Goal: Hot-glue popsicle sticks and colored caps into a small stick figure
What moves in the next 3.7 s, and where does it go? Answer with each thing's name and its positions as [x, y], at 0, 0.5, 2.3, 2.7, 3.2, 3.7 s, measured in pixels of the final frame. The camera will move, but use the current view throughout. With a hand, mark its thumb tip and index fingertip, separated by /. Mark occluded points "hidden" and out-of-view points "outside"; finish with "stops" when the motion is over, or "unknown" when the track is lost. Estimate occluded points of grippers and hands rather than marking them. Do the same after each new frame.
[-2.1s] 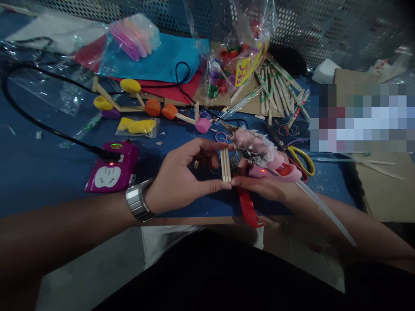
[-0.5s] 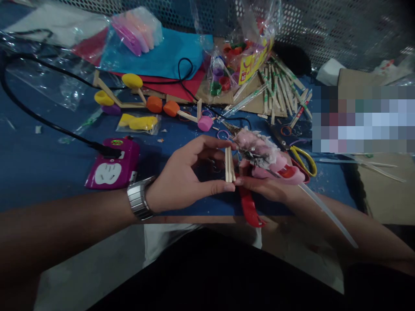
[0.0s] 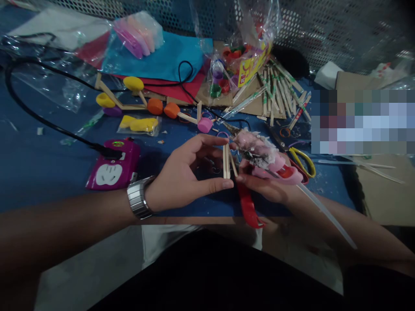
pink hot glue gun: [267, 158] [271, 157] [269, 167] [267, 175] [267, 176] [265, 181]
bundle of wooden sticks: [226, 162] [226, 161] [229, 168] [229, 170] [229, 172] [231, 175]
left hand: [233, 187]/[228, 144] [235, 184]/[227, 145] [237, 194]/[229, 156] [238, 194]/[232, 171] [239, 193]/[235, 168] [240, 196]/[236, 173]
right hand: [232, 176]/[236, 171] [236, 172]/[241, 173] [232, 183]/[232, 173] [237, 188]/[236, 188] [239, 186]/[240, 188] [233, 194]/[241, 189]

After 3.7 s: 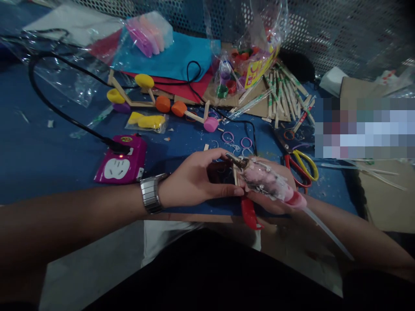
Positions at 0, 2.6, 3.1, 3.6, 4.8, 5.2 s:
pink hot glue gun: [270, 181] hidden [272, 173] [273, 172] hidden hidden
left hand: [245, 195]/[241, 172] [241, 195]/[240, 160] [244, 196]/[240, 174] [245, 193]/[246, 171] [240, 196]/[241, 164] [238, 196]/[242, 161]

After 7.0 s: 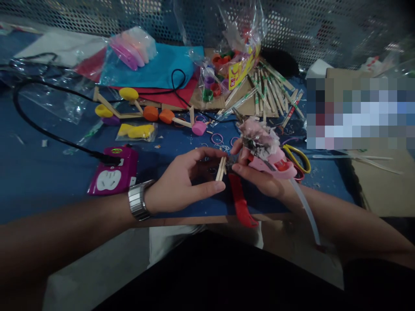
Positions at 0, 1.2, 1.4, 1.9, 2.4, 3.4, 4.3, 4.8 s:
pink hot glue gun: [264, 147] [258, 151] [255, 158] [258, 153] [255, 156] [254, 153] [251, 160] [251, 163]
single short wooden stick: hidden hidden hidden hidden hidden [226, 174] [228, 182] [228, 184]
left hand: [226, 192]/[226, 157] [226, 198]/[229, 161] [229, 198]/[229, 163] [228, 193]/[230, 162] [228, 195]/[229, 164] [227, 185]/[235, 162] [217, 159]/[231, 166] [214, 159]/[230, 167]
right hand: [229, 166]/[241, 167] [226, 167]/[235, 165] [226, 173]/[236, 173] [226, 167]/[233, 163] [227, 170]/[232, 170] [228, 165]/[232, 166] [231, 174]/[233, 170] [228, 175]/[230, 171]

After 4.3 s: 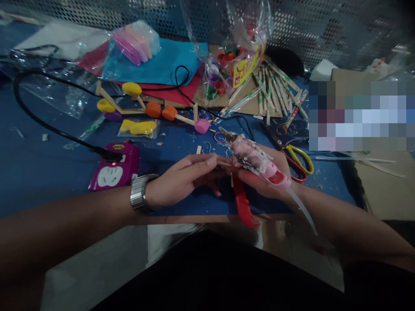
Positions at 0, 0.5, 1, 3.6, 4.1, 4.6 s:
pink hot glue gun: [255, 159] [255, 162] [261, 159] [266, 171] [266, 171] [275, 157]
bundle of wooden sticks: [224, 162] [223, 163] [223, 162] [216, 160] [216, 160] [214, 152]
single short wooden stick: [232, 181] [232, 183] [232, 182] [226, 161] [227, 162] hidden
left hand: [221, 158]/[235, 165] [218, 158]/[234, 166] [218, 153]/[235, 166] [219, 185]/[225, 147] [220, 185]/[225, 147] [222, 177]/[215, 133]
right hand: [234, 173]/[236, 169] [231, 174]/[233, 170] [230, 172]/[237, 170] [254, 197]/[230, 180] [247, 197]/[230, 184] [264, 184]/[244, 171]

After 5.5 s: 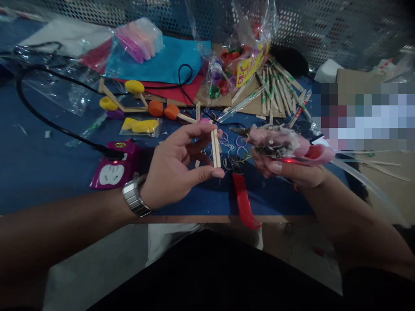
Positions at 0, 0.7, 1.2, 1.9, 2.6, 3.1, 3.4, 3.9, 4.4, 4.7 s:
pink hot glue gun: [285, 145] [282, 169] [281, 170] [282, 171] [282, 170] [283, 169] [283, 170] [283, 168] stops
bundle of wooden sticks: [216, 149] [220, 157] [220, 158] [220, 159] [220, 158] [220, 159] stops
left hand: [222, 183]/[218, 129] [226, 195]/[222, 137] [227, 195]/[222, 138] [225, 194]/[222, 138] [224, 192]/[221, 137] [225, 194]/[222, 138] [224, 193]/[223, 138] [225, 197]/[223, 139] stops
right hand: [267, 171]/[245, 139] [266, 187]/[270, 188] [267, 187]/[266, 190] [267, 188]/[264, 191] [271, 188]/[260, 189] [270, 188]/[262, 189] [268, 189]/[260, 192] [270, 187]/[251, 185] [266, 189]/[245, 183] [267, 186]/[244, 178]

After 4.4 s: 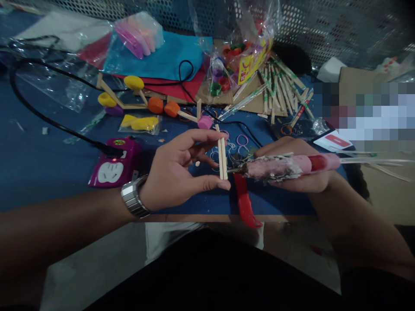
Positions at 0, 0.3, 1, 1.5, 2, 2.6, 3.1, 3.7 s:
pink hot glue gun: [287, 167] [287, 165] [287, 164] [287, 162] [288, 160] [289, 157] [290, 155] [291, 153]
bundle of wooden sticks: [222, 159] [223, 160] [223, 162] [224, 162] [225, 163] [225, 165] [226, 167] [227, 170]
single short wooden stick: [218, 129] [218, 130] [219, 130] [219, 131] [220, 131] [221, 133] [222, 134] [223, 135]
left hand: [226, 195]/[226, 137] [228, 197]/[227, 137] [228, 196]/[229, 139] [226, 199]/[228, 139] [228, 204]/[229, 139] [226, 205]/[229, 140] [228, 207]/[231, 142] [229, 208]/[234, 144]
right hand: [269, 189]/[247, 182] [269, 186]/[245, 178] [268, 184]/[245, 173] [270, 183]/[247, 169] [269, 179]/[248, 163] [269, 178]/[251, 162] [268, 175]/[253, 160] [269, 171]/[253, 156]

